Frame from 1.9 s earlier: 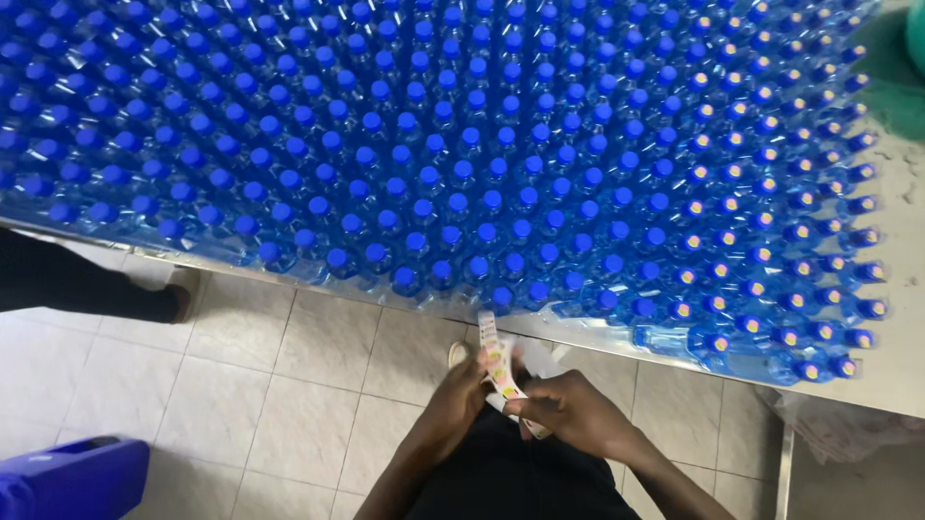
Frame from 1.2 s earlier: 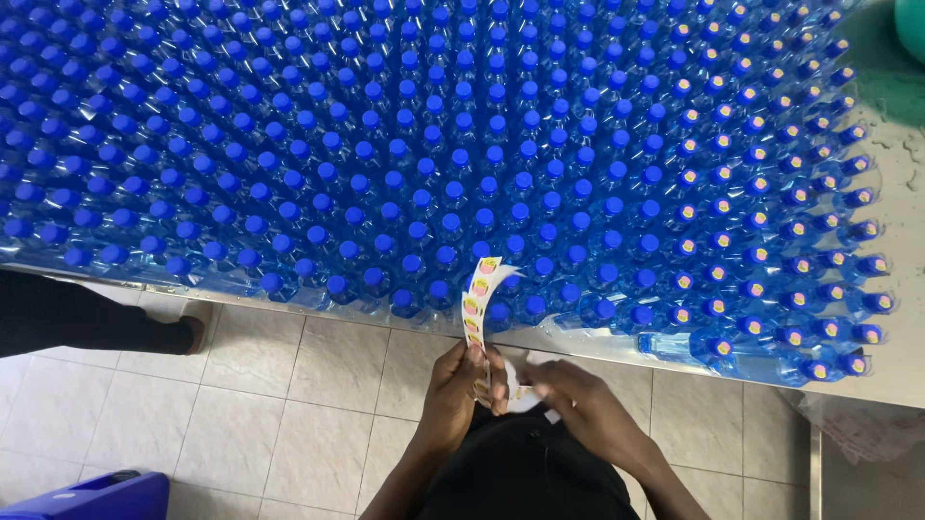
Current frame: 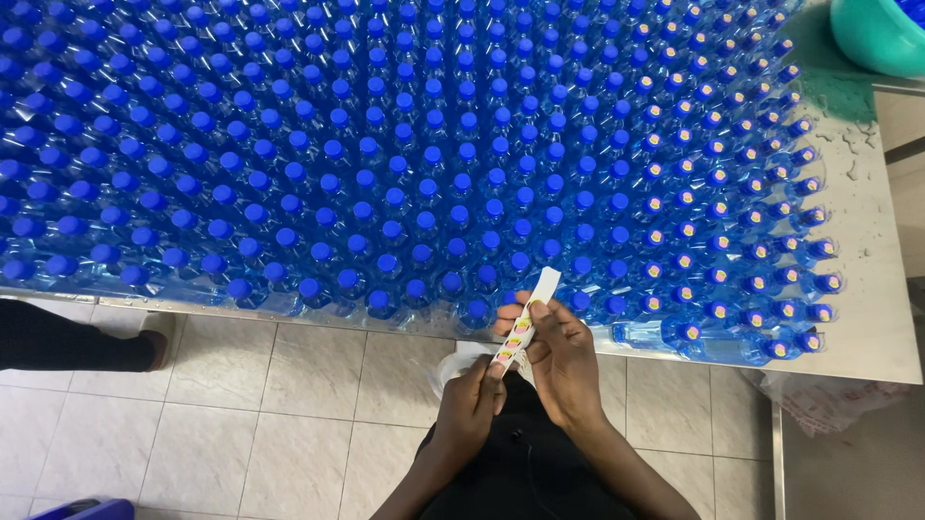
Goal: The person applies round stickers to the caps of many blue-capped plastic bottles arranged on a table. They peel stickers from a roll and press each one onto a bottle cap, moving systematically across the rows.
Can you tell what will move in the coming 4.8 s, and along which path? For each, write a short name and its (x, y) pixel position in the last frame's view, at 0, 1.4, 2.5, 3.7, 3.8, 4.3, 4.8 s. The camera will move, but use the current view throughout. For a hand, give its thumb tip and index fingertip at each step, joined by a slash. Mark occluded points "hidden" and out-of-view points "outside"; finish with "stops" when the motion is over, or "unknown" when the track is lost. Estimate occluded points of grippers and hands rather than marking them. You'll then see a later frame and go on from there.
white sticker backing strip: (520, 332) (518, 338) (524, 329) (522, 306) (522, 306) (518, 289) (518, 303)
left hand: (497, 366)/(509, 381) (495, 352)/(498, 354) (506, 340)/(511, 335) (513, 317)/(515, 324) (511, 315)/(514, 321) (508, 295)/(508, 315) (526, 308)/(522, 282)
right hand: (537, 308)/(517, 295) (537, 313)/(513, 307) (549, 284)/(529, 280) (528, 291)/(516, 284) (526, 289)/(515, 284) (531, 282)/(504, 262) (528, 276)/(518, 233)

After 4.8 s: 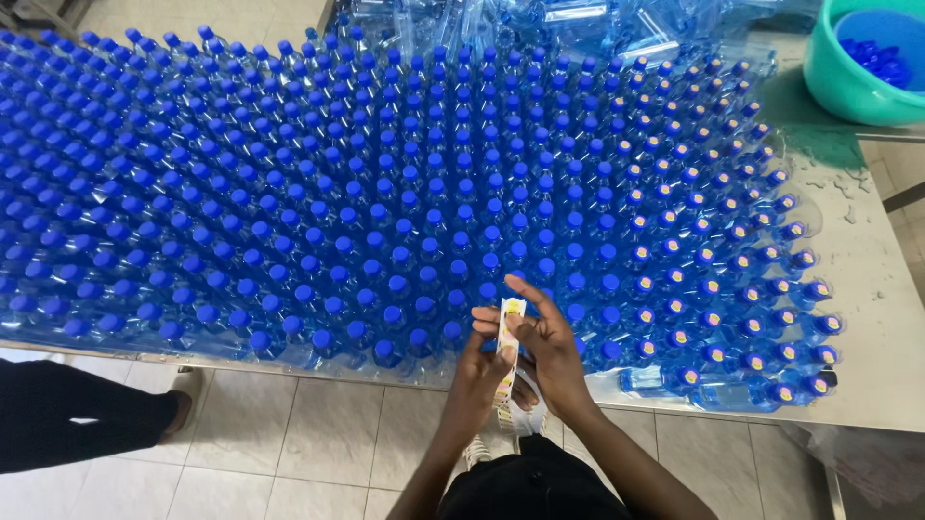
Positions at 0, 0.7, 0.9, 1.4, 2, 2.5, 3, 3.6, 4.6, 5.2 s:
white sticker backing strip: (507, 344) (505, 344) (508, 363) (551, 341) (467, 378) (505, 352) (547, 361) (592, 346) (552, 337) (548, 337)
round yellow and pink sticker: hidden hidden hidden hidden hidden hidden hidden (625, 311) (620, 119) (615, 124)
left hand: (514, 348)/(514, 326) (507, 355)/(520, 380) (509, 374)/(533, 390) (491, 421)/(506, 443) (430, 413)/(433, 362) (496, 360)/(517, 366) (542, 359)/(561, 354) (586, 347)/(603, 346) (550, 341)/(564, 344) (547, 339)/(556, 341)
right hand: (511, 317)/(505, 279) (512, 327)/(504, 303) (516, 327)/(508, 311) (616, 251)/(619, 233) (480, 337)/(469, 321) (520, 332)/(520, 306) (556, 351)/(553, 328) (609, 323)/(593, 323) (616, 122)/(612, 123) (611, 131)/(609, 129)

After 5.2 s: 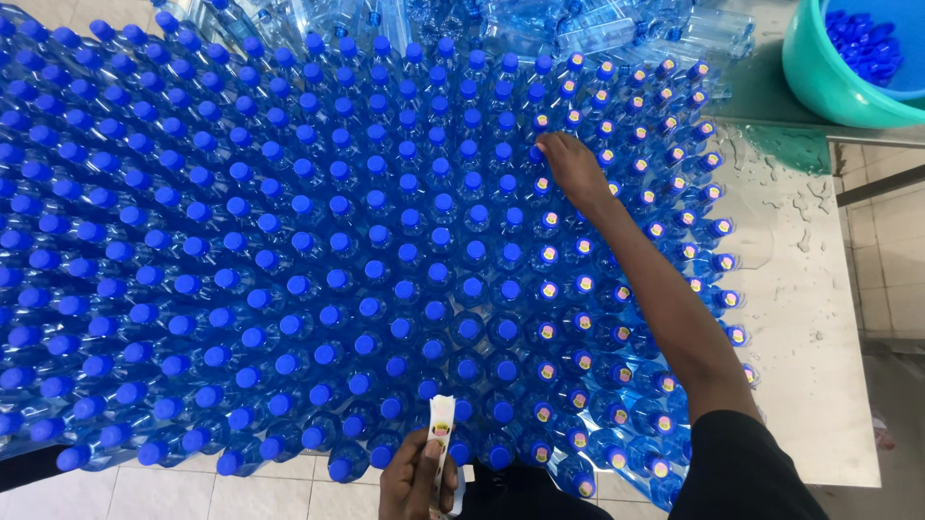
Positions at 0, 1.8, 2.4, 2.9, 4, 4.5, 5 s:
white sticker backing strip: (439, 430) (390, 470) outside outside hidden hidden (429, 431)
round yellow and pink sticker: hidden (383, 478) outside outside (542, 79) (535, 86) (538, 93)
left hand: (435, 439)/(452, 429) (381, 490)/(402, 481) outside outside unknown

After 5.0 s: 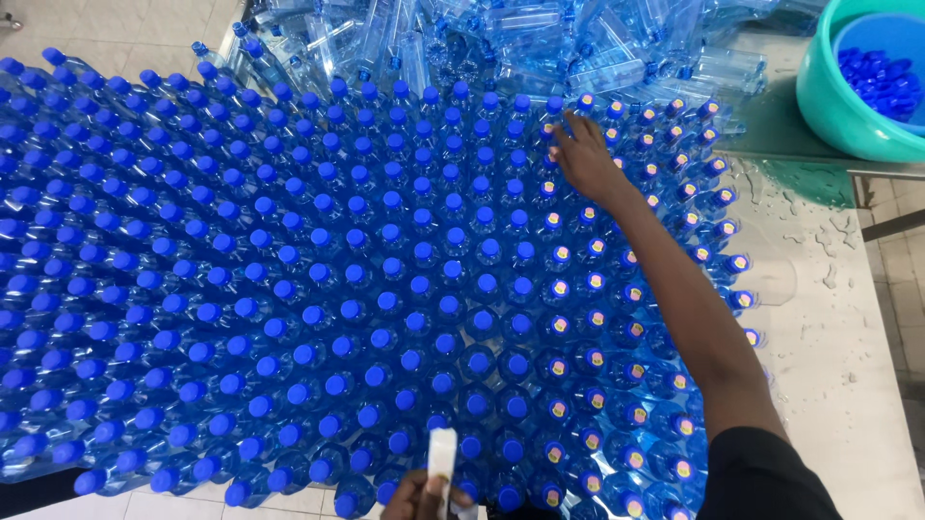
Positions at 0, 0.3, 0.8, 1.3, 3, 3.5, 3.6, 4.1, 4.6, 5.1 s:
white sticker backing strip: (441, 462) (430, 430) (450, 480) (441, 503) hidden hidden hidden (440, 473) (378, 481) outside
round yellow and pink sticker: hidden hidden hidden (444, 501) (585, 111) (563, 94) (561, 98) hidden hidden hidden
round yellow and pink sticker: hidden hidden hidden hidden hidden hidden hidden (441, 493) (379, 487) outside
left hand: (439, 475)/(449, 476) (426, 425)/(434, 430) (450, 466)/(465, 444) (441, 491)/(459, 479) unknown
right hand: (553, 148)/(554, 126) (482, 402)/(467, 410) (460, 458)/(452, 438) (446, 485)/(440, 480) (584, 105)/(584, 115) (565, 89)/(562, 96) (560, 91)/(559, 99) (559, 121)/(558, 114) (457, 381)/(442, 365) outside

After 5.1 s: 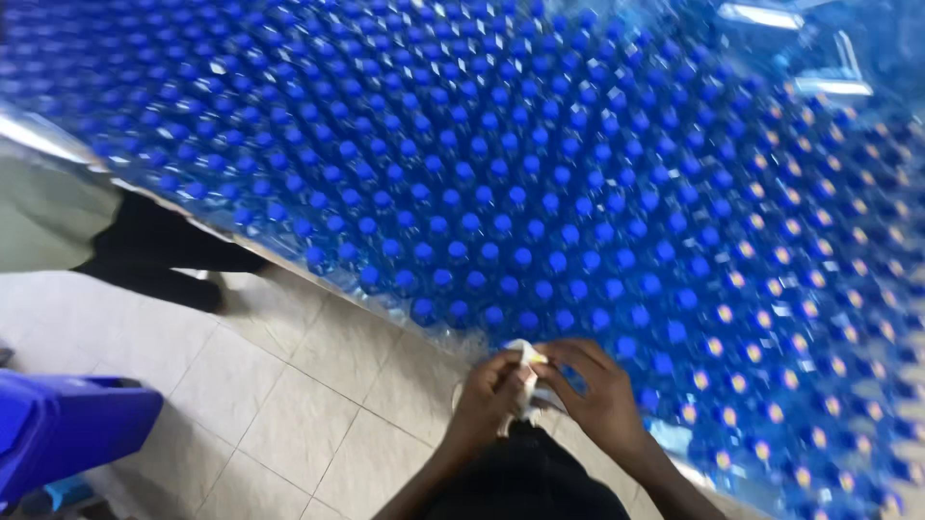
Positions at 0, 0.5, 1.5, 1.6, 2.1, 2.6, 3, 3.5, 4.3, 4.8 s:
white sticker backing strip: (523, 373) (512, 375) (590, 399) (608, 395) (597, 384) (561, 404) (563, 405) (574, 378) (579, 376) (566, 416)
round yellow and pink sticker: (533, 358) (515, 379) (611, 392) (633, 383) (811, 136) (786, 94) (769, 103) (778, 87) stops
left hand: (527, 370)/(537, 360) (507, 392)/(521, 391) (589, 393)/(598, 396) (604, 390)/(607, 392) (593, 386)/(601, 406) (558, 414)/(571, 434) (560, 413)/(565, 429) (568, 385)/(578, 403) (580, 375)/(586, 383) (570, 404)/(579, 407)
right hand: (536, 371)/(537, 352) (525, 395)/(522, 369) (611, 395)/(599, 386) (633, 387)/(621, 384) (797, 142)/(785, 153) (774, 97)/(771, 102) (754, 105)/(755, 109) (779, 104)/(771, 98) (654, 422)/(599, 393) (582, 417)/(584, 398)

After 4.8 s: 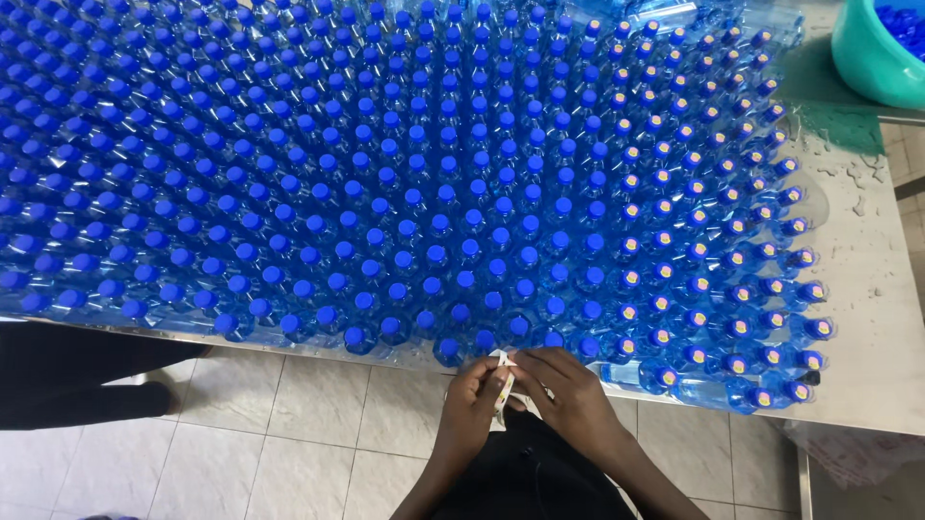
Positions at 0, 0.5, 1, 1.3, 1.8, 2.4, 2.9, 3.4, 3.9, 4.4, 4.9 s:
white sticker backing strip: (503, 381) (528, 399) (530, 389) (528, 389) (529, 390) (528, 391) (534, 396) (543, 382) (540, 369) (530, 369) (541, 382)
round yellow and pink sticker: (507, 365) (542, 386) (598, 340) stops
round yellow and pink sticker: hidden hidden hidden hidden hidden (540, 375) (548, 385) (608, 313) (595, 306) stops
round yellow and pink sticker: hidden hidden hidden hidden hidden hidden hidden hidden hidden (534, 360) (549, 375)
left hand: (504, 369)/(515, 368) (527, 392)/(544, 396) (525, 396)/(534, 407) (523, 395)/(532, 404) (523, 396)/(533, 404) (536, 381)/(544, 385) (537, 392)/(549, 401) (539, 382)/(549, 394) (538, 371)/(546, 383) (537, 356)/(544, 369) (545, 373)/(558, 377)
right hand: (515, 377)/(511, 359) (544, 378)/(534, 386) (595, 356)/(593, 342) (593, 364)/(590, 345) (611, 380)/(588, 348) (538, 401)/(545, 374) (550, 397)/(549, 389) (605, 320)/(606, 309) (587, 328)/(590, 308) (542, 375)/(544, 354) (554, 372)/(553, 367)

